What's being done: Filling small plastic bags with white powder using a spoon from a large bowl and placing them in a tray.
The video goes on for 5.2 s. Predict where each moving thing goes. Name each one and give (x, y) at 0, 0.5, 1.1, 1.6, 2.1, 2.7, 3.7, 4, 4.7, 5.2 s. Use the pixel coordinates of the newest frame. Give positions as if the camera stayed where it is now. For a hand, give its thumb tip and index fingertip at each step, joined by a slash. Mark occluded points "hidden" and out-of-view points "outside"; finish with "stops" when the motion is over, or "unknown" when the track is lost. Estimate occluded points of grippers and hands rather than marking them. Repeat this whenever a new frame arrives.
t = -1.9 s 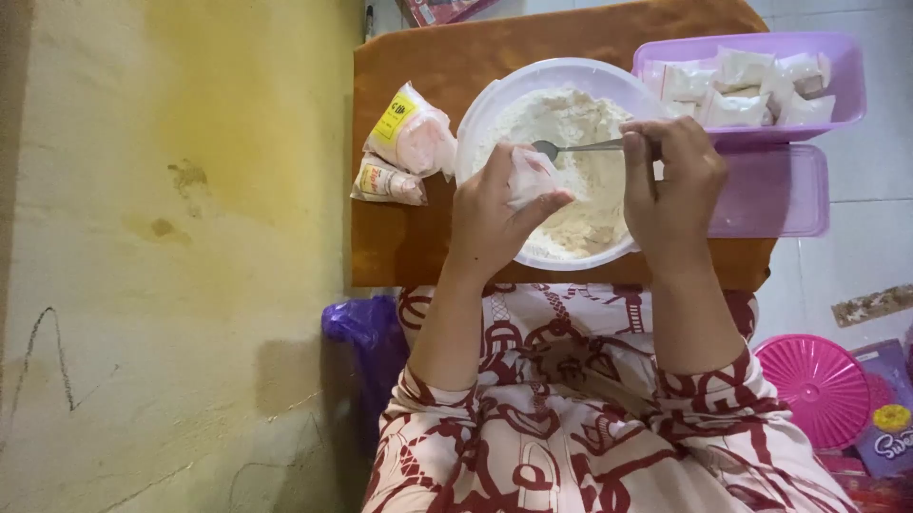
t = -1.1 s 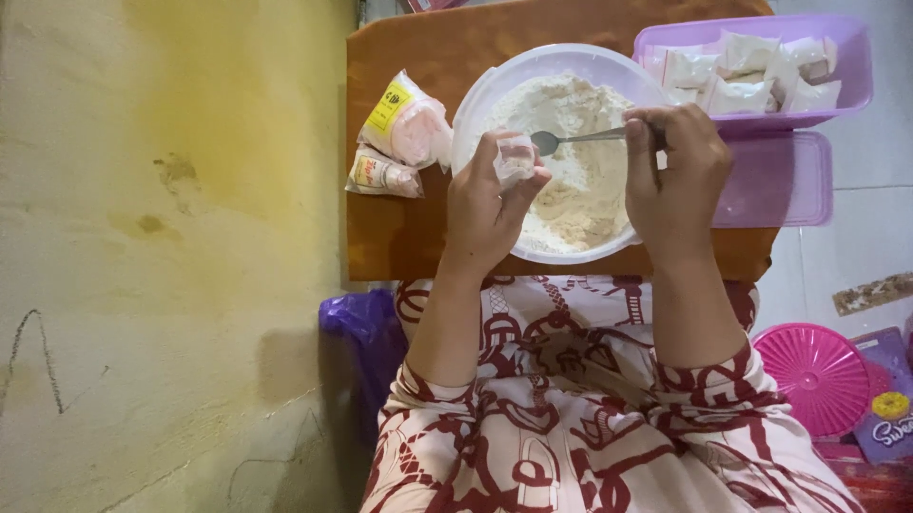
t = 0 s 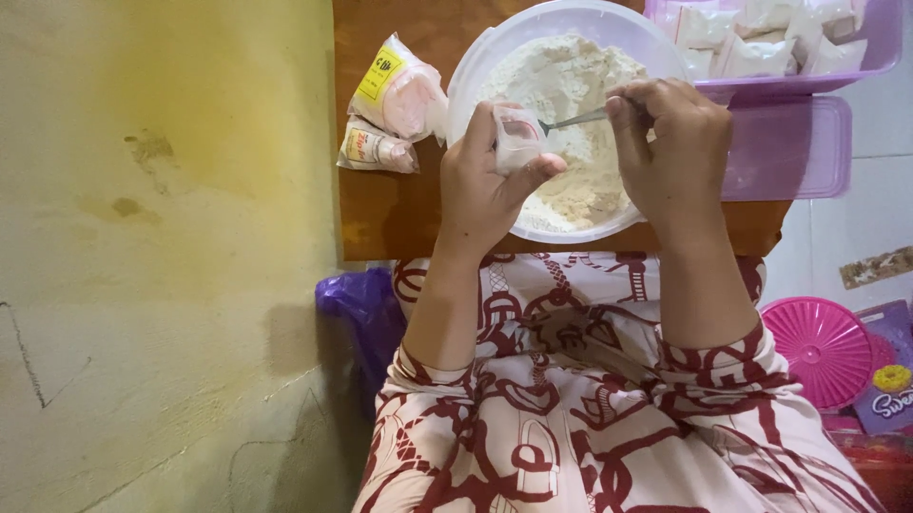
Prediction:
long metal spoon: (596, 115) (601, 113) (706, 83) (729, 106) (667, 148) (597, 102) (602, 105) (598, 109) (590, 118) (607, 109)
small clear plastic bag: (518, 138) (515, 136) (545, 144) (545, 145) (540, 144) (531, 134) (513, 131) stops
left hand: (566, 167)/(524, 128) (564, 162)/(524, 132) (578, 169)/(525, 117) (582, 166)/(530, 134) (580, 162)/(526, 113) (565, 152)/(530, 119) (550, 142)/(514, 113) (556, 143)/(516, 120) stops
right hand: (618, 101)/(617, 100) (634, 92)/(630, 90) (798, 58)/(791, 50) (843, 83)/(842, 79) (745, 141)/(748, 152) (639, 89)/(639, 89) (628, 93)/(627, 88) (619, 97)/(617, 93) (607, 104)/(610, 102) (639, 88)/(636, 86)

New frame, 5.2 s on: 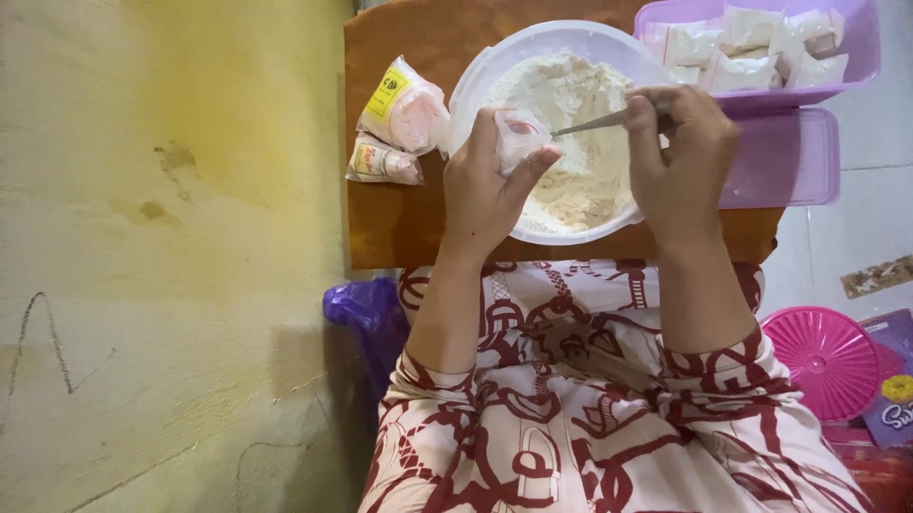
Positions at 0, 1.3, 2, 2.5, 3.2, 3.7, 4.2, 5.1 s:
long metal spoon: (606, 120) (629, 168) (618, 119) (598, 126) (602, 123) (600, 134) (602, 137) (686, 106)
small clear plastic bag: (521, 140) (542, 152) (530, 147) (530, 151) (513, 146) (517, 145) (518, 146) (543, 146)
left hand: (558, 152)/(521, 133) (575, 173)/(530, 129) (569, 162)/(534, 129) (581, 171)/(530, 132) (562, 162)/(519, 133) (567, 165)/(522, 132) (566, 166)/(523, 136) (575, 165)/(525, 142)
right hand: (636, 99)/(633, 98) (674, 160)/(677, 166) (666, 104)/(666, 114) (633, 107)/(619, 112) (635, 111)/(631, 104) (627, 113)/(624, 111) (630, 111)/(628, 115) (764, 74)/(762, 78)

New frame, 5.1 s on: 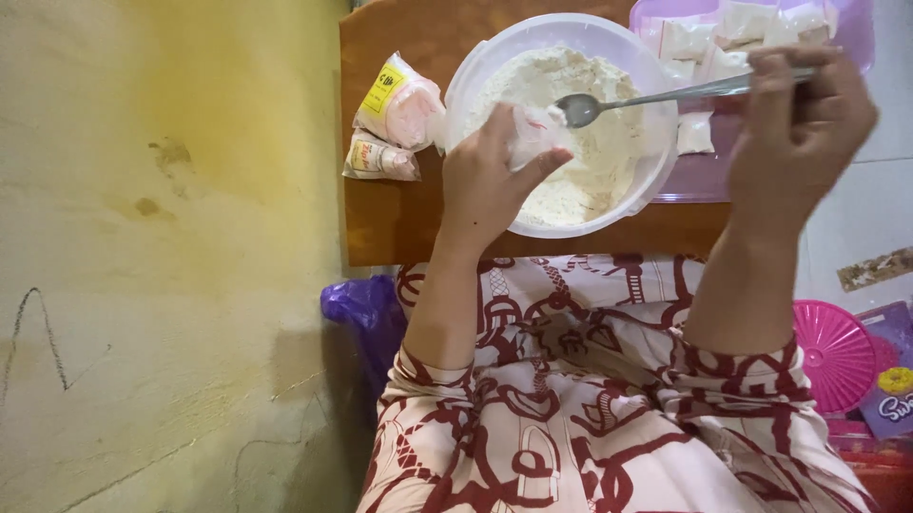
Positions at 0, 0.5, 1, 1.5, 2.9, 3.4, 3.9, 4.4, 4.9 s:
long metal spoon: (685, 93) (716, 95) (635, 155) (611, 106) (591, 125) (593, 126) (638, 109) (731, 94) (657, 139)
left hand: (572, 154)/(520, 132) (579, 165)/(530, 132) (577, 161)/(521, 117) (551, 139)/(531, 111) (573, 160)/(525, 122) (570, 161)/(525, 129) (575, 162)/(526, 136) (580, 169)/(528, 118) (580, 170)/(529, 123)
right hand: (765, 58)/(763, 63) (827, 63)/(830, 63) (695, 157)/(707, 164) (663, 97)/(661, 98) (612, 107)/(612, 104) (619, 106)/(617, 107) (695, 89)/(693, 77) (858, 64)/(846, 58) (729, 103)/(736, 128)

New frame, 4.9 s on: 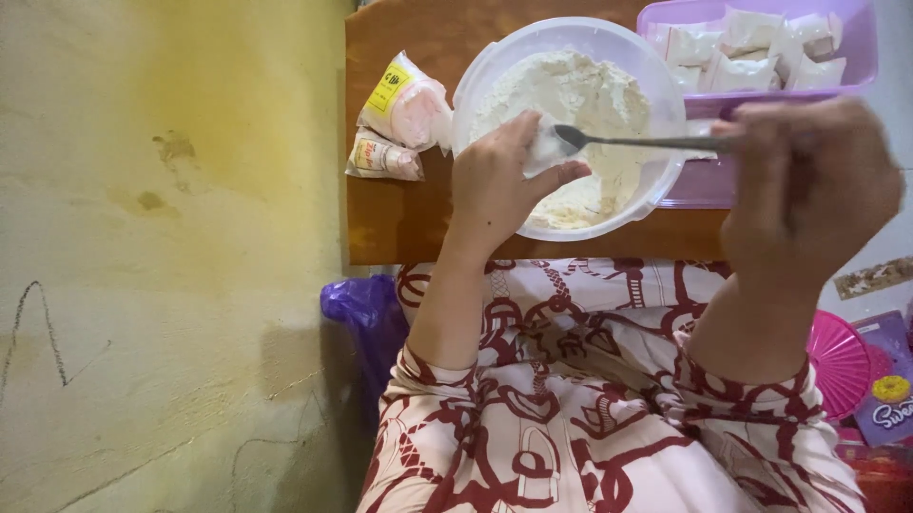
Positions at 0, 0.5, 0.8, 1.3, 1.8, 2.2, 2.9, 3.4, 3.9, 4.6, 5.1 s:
long metal spoon: (671, 143) (702, 111) (617, 103) (605, 113) (609, 112) (604, 117) (603, 126) (632, 120) (743, 98) (653, 162) (623, 109)
small clear plastic bag: (549, 147) (537, 137) (535, 134) (530, 134) (528, 134) (532, 134) (534, 137) (529, 138) (550, 143) (544, 146) (531, 139)
left hand: (590, 172)/(540, 124) (582, 153)/(535, 119) (576, 151)/(531, 121) (585, 151)/(530, 120) (574, 144)/(532, 135) (581, 158)/(536, 138) (582, 162)/(539, 137) (580, 160)/(531, 138) (585, 164)/(532, 120) (588, 166)/(534, 124) (578, 164)/(534, 120)
right hand: (744, 109)/(750, 134) (851, 140)/(839, 137) (670, 96)/(666, 96) (637, 95)/(626, 98) (649, 89)/(636, 97) (631, 103)/(627, 100) (627, 108)/(624, 105) (686, 104)/(677, 89) (872, 74)/(861, 74) (714, 163)/(721, 179) (675, 92)/(674, 102)

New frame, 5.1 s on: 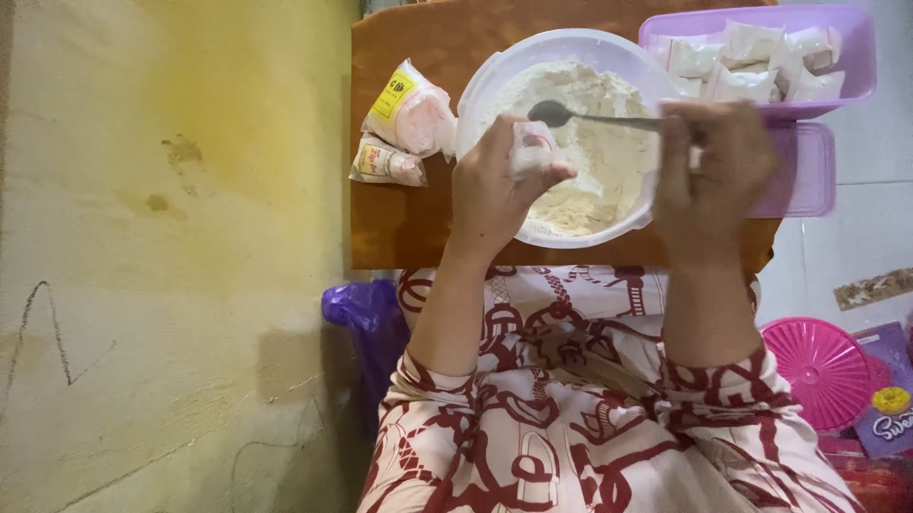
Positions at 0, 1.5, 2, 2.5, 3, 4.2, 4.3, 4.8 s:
long metal spoon: (621, 121) (594, 137) (597, 138) (616, 131) (726, 110) (664, 162) (688, 134) (601, 123)
small clear plastic bag: (532, 150) (526, 150) (525, 150) (523, 146) (553, 154) (540, 154) stops
right hand: (670, 105)/(670, 115) (615, 129)/(614, 120) (625, 124)/(622, 126) (661, 111)/(653, 105) (832, 86)/(833, 83) (763, 174)/(761, 183) (827, 148)/(801, 160) (643, 110)/(633, 115)

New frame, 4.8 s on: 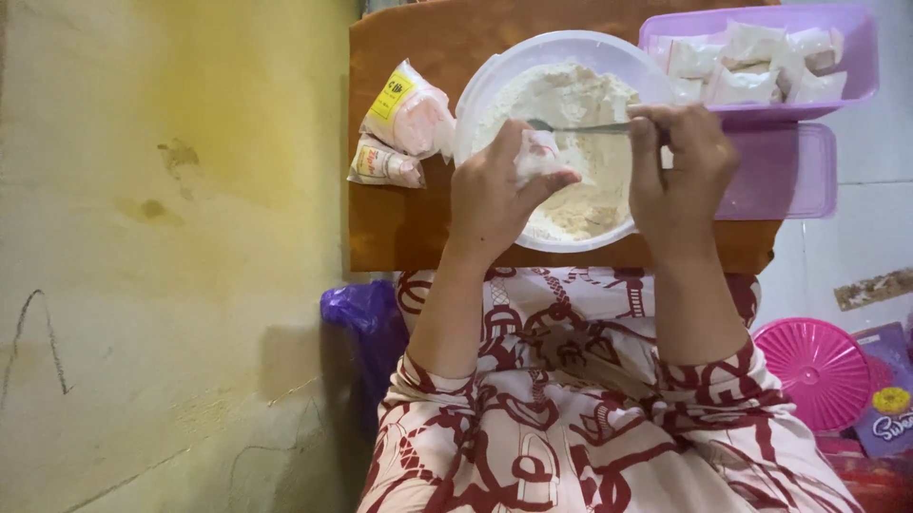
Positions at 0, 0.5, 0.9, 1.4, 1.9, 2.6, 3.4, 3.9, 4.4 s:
long metal spoon: (599, 128) (599, 132) (602, 133) (594, 133) (588, 139) (605, 134) (730, 122) (641, 170) (652, 175)
small clear plastic bag: (536, 157) (535, 158) (533, 155) (516, 154) (513, 154) (517, 151) (544, 159) (542, 162) (534, 155)
left hand: (576, 167)/(536, 140) (579, 175)/(531, 138) (578, 172)/(532, 140) (566, 173)/(520, 148) (568, 175)/(518, 151) (565, 171)/(520, 151) (579, 178)/(529, 145) (585, 186)/(531, 142) (576, 171)/(532, 126)
right hand: (641, 115)/(631, 120) (633, 112)/(625, 117) (635, 112)/(625, 117) (628, 122)/(624, 118) (622, 128)/(618, 122) (646, 118)/(641, 114) (851, 103)/(844, 92) (706, 152)/(714, 166) (732, 191)/(739, 195)

